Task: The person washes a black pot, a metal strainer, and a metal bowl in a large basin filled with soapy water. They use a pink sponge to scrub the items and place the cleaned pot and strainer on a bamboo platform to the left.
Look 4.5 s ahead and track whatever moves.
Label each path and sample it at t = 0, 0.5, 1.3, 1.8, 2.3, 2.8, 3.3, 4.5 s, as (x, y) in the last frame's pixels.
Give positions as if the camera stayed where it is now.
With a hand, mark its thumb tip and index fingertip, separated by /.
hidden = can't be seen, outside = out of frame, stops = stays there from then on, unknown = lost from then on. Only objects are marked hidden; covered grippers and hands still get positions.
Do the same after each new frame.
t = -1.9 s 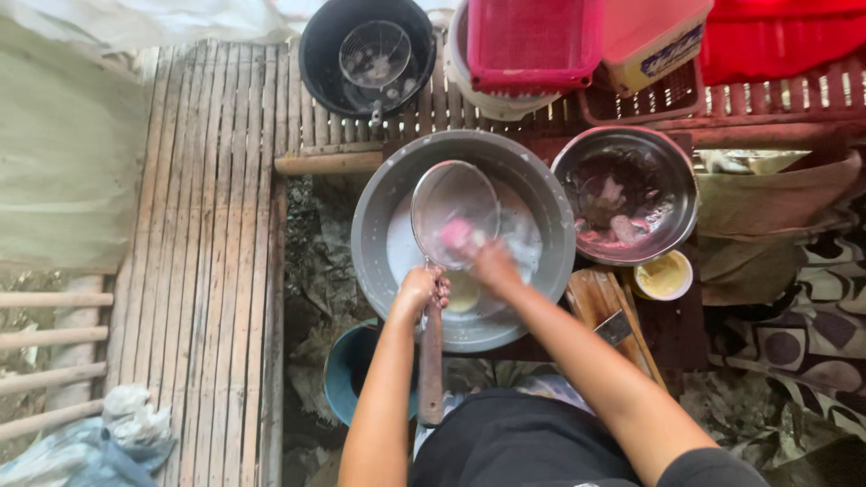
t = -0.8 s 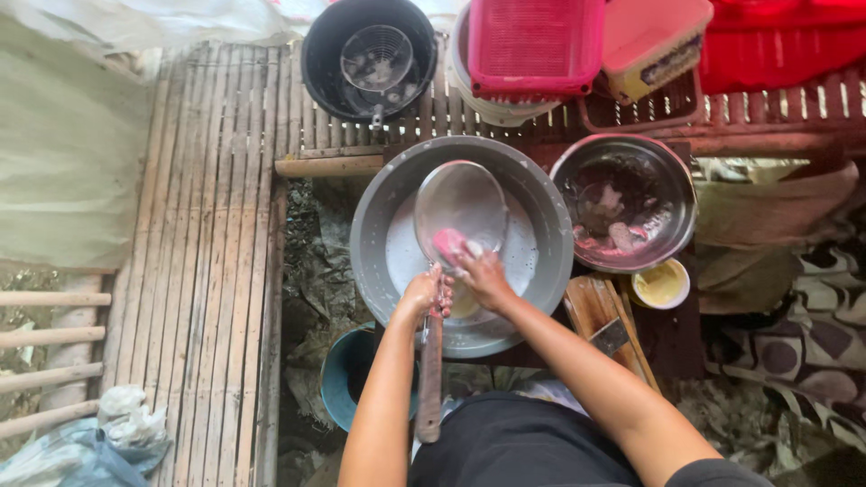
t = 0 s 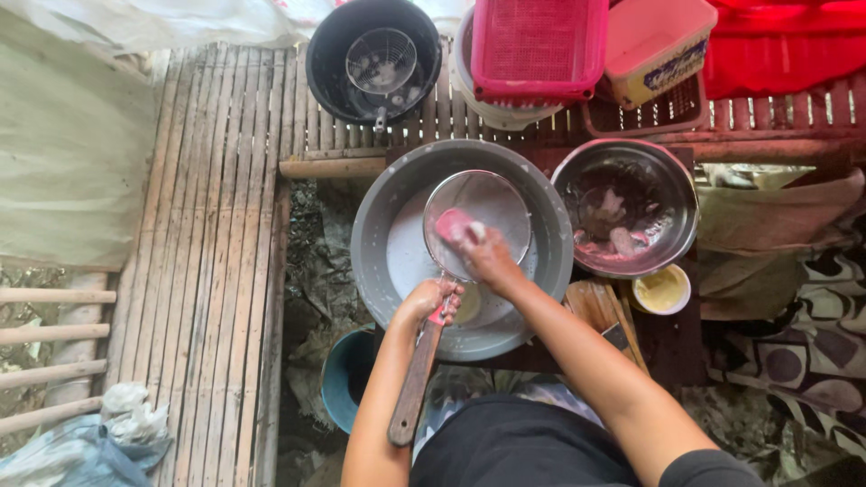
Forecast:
metal mesh strainer with dark handle: (476, 225) (455, 221) (437, 229) (440, 230) (453, 223) (460, 232) (467, 241) (464, 226)
pink scrub brush: (455, 226) (477, 229) (496, 237) (464, 230) (487, 202) (493, 206) (487, 200) (457, 218)
left hand: (454, 285)/(459, 292) (441, 278)/(445, 283) (420, 270)/(420, 281) (451, 280)/(433, 276) (453, 253)/(437, 249) (447, 245)/(439, 250) (449, 252)/(439, 249) (445, 239)/(432, 227)
right hand: (467, 253)/(459, 236) (480, 265)/(475, 247) (493, 261)/(508, 229) (464, 255)/(469, 228) (485, 224)/(489, 200) (488, 224)/(494, 201) (486, 219)/(486, 202) (461, 246)/(462, 220)

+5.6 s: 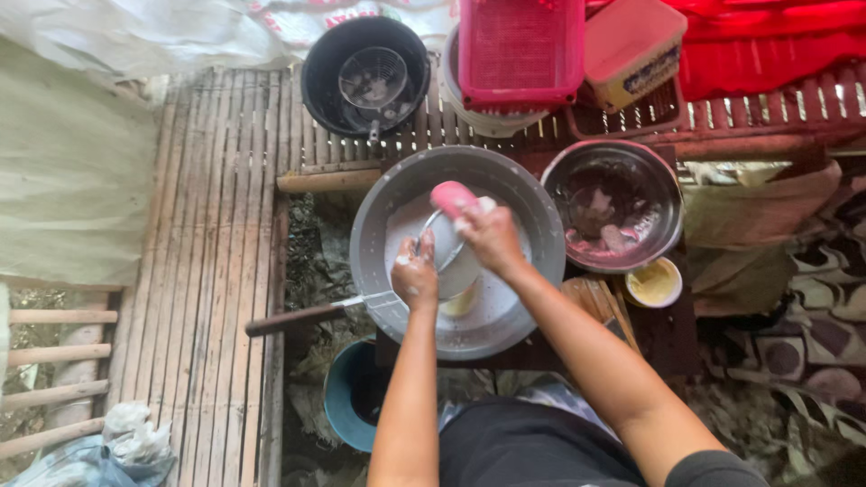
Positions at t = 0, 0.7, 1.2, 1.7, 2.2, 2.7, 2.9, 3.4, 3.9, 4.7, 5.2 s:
metal mesh strainer with dark handle: (448, 257) (452, 259) (450, 262) (440, 250) (412, 237) (417, 226) (415, 226) (450, 225) (454, 225) (462, 224) (439, 209)
pink scrub brush: (455, 200) (477, 200) (476, 201) (496, 222) (450, 252) (464, 222) (453, 234) (490, 258) (515, 238) (456, 266) (503, 241)
left hand: (428, 234)/(422, 249) (425, 236)/(421, 253) (414, 235)/(409, 253) (391, 231)/(395, 247) (379, 234)/(389, 237) (396, 230)/(402, 233) (392, 230)/(397, 235) (475, 257)/(467, 238) (453, 285)/(456, 291) (451, 282)/(460, 287) (428, 276)/(432, 280)
right hand: (459, 230)/(458, 209) (485, 217)/(487, 200) (481, 215)/(484, 201) (497, 230)/(497, 217) (442, 284)/(449, 252) (458, 247)/(465, 222) (449, 262)/(455, 236) (486, 274)/(496, 259) (500, 246)/(504, 247) (460, 291)/(460, 271) (500, 265)/(519, 240)

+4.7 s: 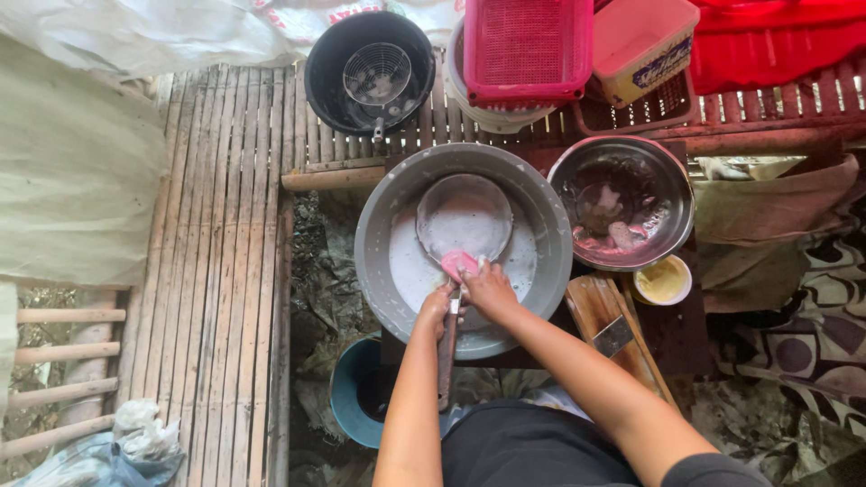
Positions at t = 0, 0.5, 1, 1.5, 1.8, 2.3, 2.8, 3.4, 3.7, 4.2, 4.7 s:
metal mesh strainer with dark handle: (464, 223) (441, 208) (441, 126) (404, 135) (397, 128) (405, 131) (402, 132) (407, 110) (392, 121) (435, 131) (384, 90)
pink scrub brush: (459, 265) (512, 239) (473, 271) stops
round yellow sponge: (459, 297) (459, 297) (474, 289) (477, 230) (475, 247) (478, 256) (483, 247) (502, 260) (497, 259) (487, 240) (489, 261)
left hand: (453, 282)/(462, 287) (430, 275)/(433, 280) (440, 221)/(443, 219) (434, 227)/(445, 216) (431, 221)/(439, 211) (433, 220)/(436, 220) (439, 216)/(434, 216) (473, 220)/(478, 214) (448, 215)/(457, 203) (446, 218)/(464, 209) (462, 208)/(439, 183)
right hand: (462, 291)/(462, 271) (502, 265)/(521, 239) (471, 312)/(467, 307) (451, 238)/(454, 232) (452, 250)/(449, 226) (456, 259)/(451, 243) (463, 250)/(464, 236) (475, 256)/(480, 247) (468, 262)/(465, 242) (459, 248)/(454, 231) (468, 259)/(470, 240)

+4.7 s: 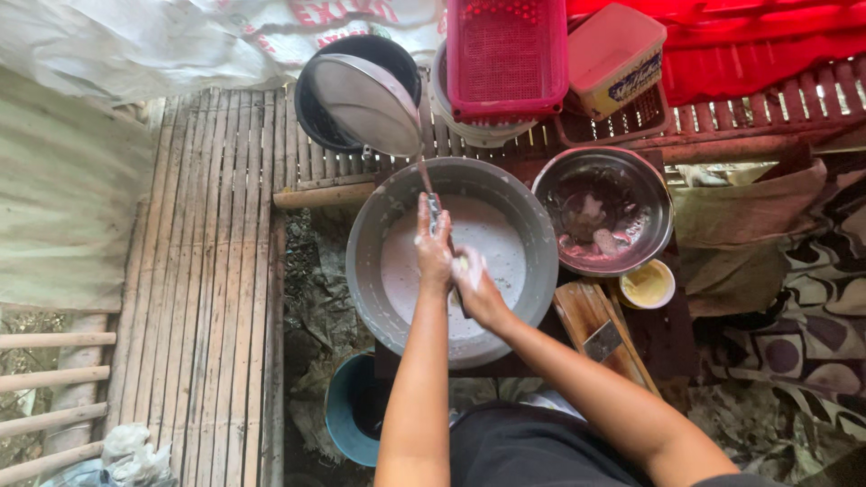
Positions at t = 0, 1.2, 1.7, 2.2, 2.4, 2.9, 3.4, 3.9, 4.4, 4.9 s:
metal mesh strainer with dark handle: (369, 108) (370, 67) (472, 106) (456, 149) (446, 152) (453, 165) (448, 199) (461, 226) (488, 260) (496, 260)
round yellow sponge: (467, 266) (465, 260) (465, 213) (462, 226) (469, 220) (475, 220) (500, 271) (465, 230) (478, 221) hidden
left hand: (449, 219)/(427, 196) (420, 216)/(437, 209) (462, 259)/(455, 245) (474, 266)/(450, 249) (478, 270)/(458, 256) (456, 270)/(449, 260) (408, 307)/(403, 280) (425, 297)/(417, 285) (427, 323)/(421, 296) (417, 327)/(414, 304)
right hand: (457, 268)/(459, 249) (459, 274)/(448, 248) (449, 214)/(457, 201) (457, 229)/(454, 222) (458, 223)/(457, 214) (470, 225)/(470, 230) (490, 263)/(496, 258) (450, 244)/(443, 228) (465, 228)/(459, 215) (511, 212)/(494, 223)

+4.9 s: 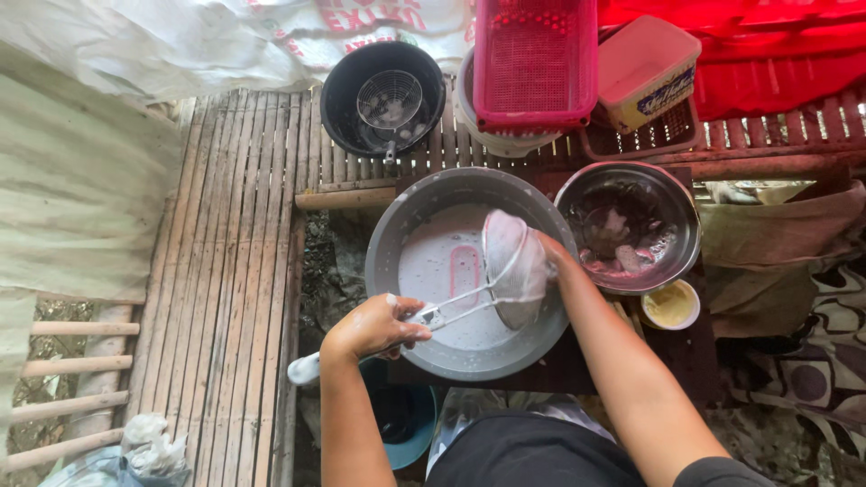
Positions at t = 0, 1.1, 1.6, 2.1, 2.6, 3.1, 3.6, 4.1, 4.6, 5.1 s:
metal mesh strainer with dark handle: (513, 269) (477, 243) (469, 242) (500, 242) (506, 252) (511, 260) (468, 243) (479, 241) (501, 242) (474, 234)
round yellow sponge: hidden (514, 283) (475, 288) (497, 256) (491, 219) (451, 231) (525, 222) (457, 263) (478, 244) (493, 281)
left hand: (430, 333)/(428, 310) (467, 334)/(468, 337) (446, 316)/(464, 320) (456, 328)/(460, 311) (456, 338)/(459, 324) (460, 339)/(464, 321) (435, 328)/(438, 310) (447, 331)/(450, 310) (460, 333)/(464, 312) (451, 338)/(439, 300)
right hand: (528, 220)/(511, 231) (489, 287)/(517, 277) (472, 301)/(482, 298) (491, 257)/(504, 244) (480, 231)/(475, 228) (446, 245)/(440, 237) (514, 225)/(516, 217) (455, 274)/(455, 256) (472, 258)/(470, 237) (487, 288)/(489, 273)

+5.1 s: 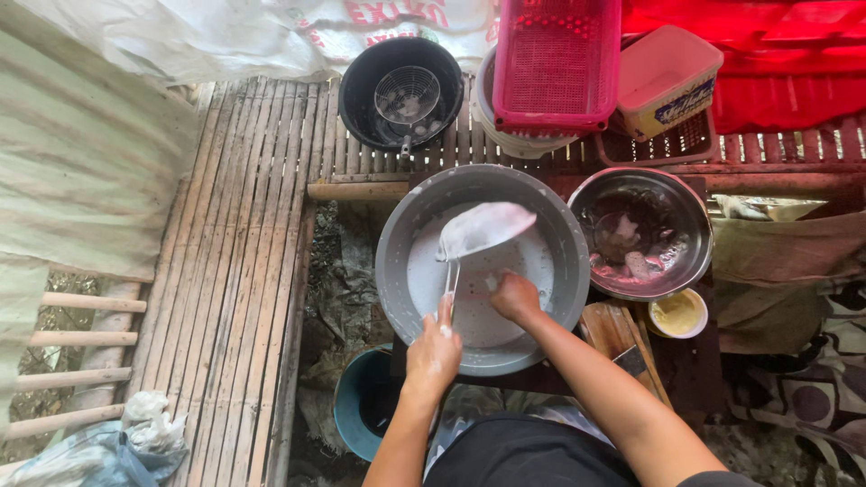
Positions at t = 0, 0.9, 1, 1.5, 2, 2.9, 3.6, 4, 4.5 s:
metal mesh strainer with dark handle: (484, 231) (404, 115) (398, 106) (402, 91) (404, 99) (409, 87) stops
round yellow sponge: (498, 283) (470, 321) (471, 304) (483, 279) (484, 281) (587, 203) (596, 249) (607, 223) (503, 231)
shiny metal bowl: (640, 233) (640, 233) (640, 233) (640, 233) (640, 233) (640, 233) (640, 228) (648, 176) (473, 222)
left hand: (455, 335)/(445, 296) (444, 232)/(455, 228) (457, 252)/(465, 250) (408, 185)/(415, 191) (397, 164)/(396, 159) (448, 204)/(446, 192) (485, 271)/(486, 264) (479, 258)/(472, 234) (460, 292)/(470, 276)
right hand: (492, 289)/(494, 275) (451, 293)/(442, 286) (453, 274)/(442, 266) (480, 250)/(474, 254) (486, 273)/(492, 258) (598, 219)/(597, 199) (587, 259)/(585, 252) (595, 238)/(582, 219) (506, 271)/(500, 238)

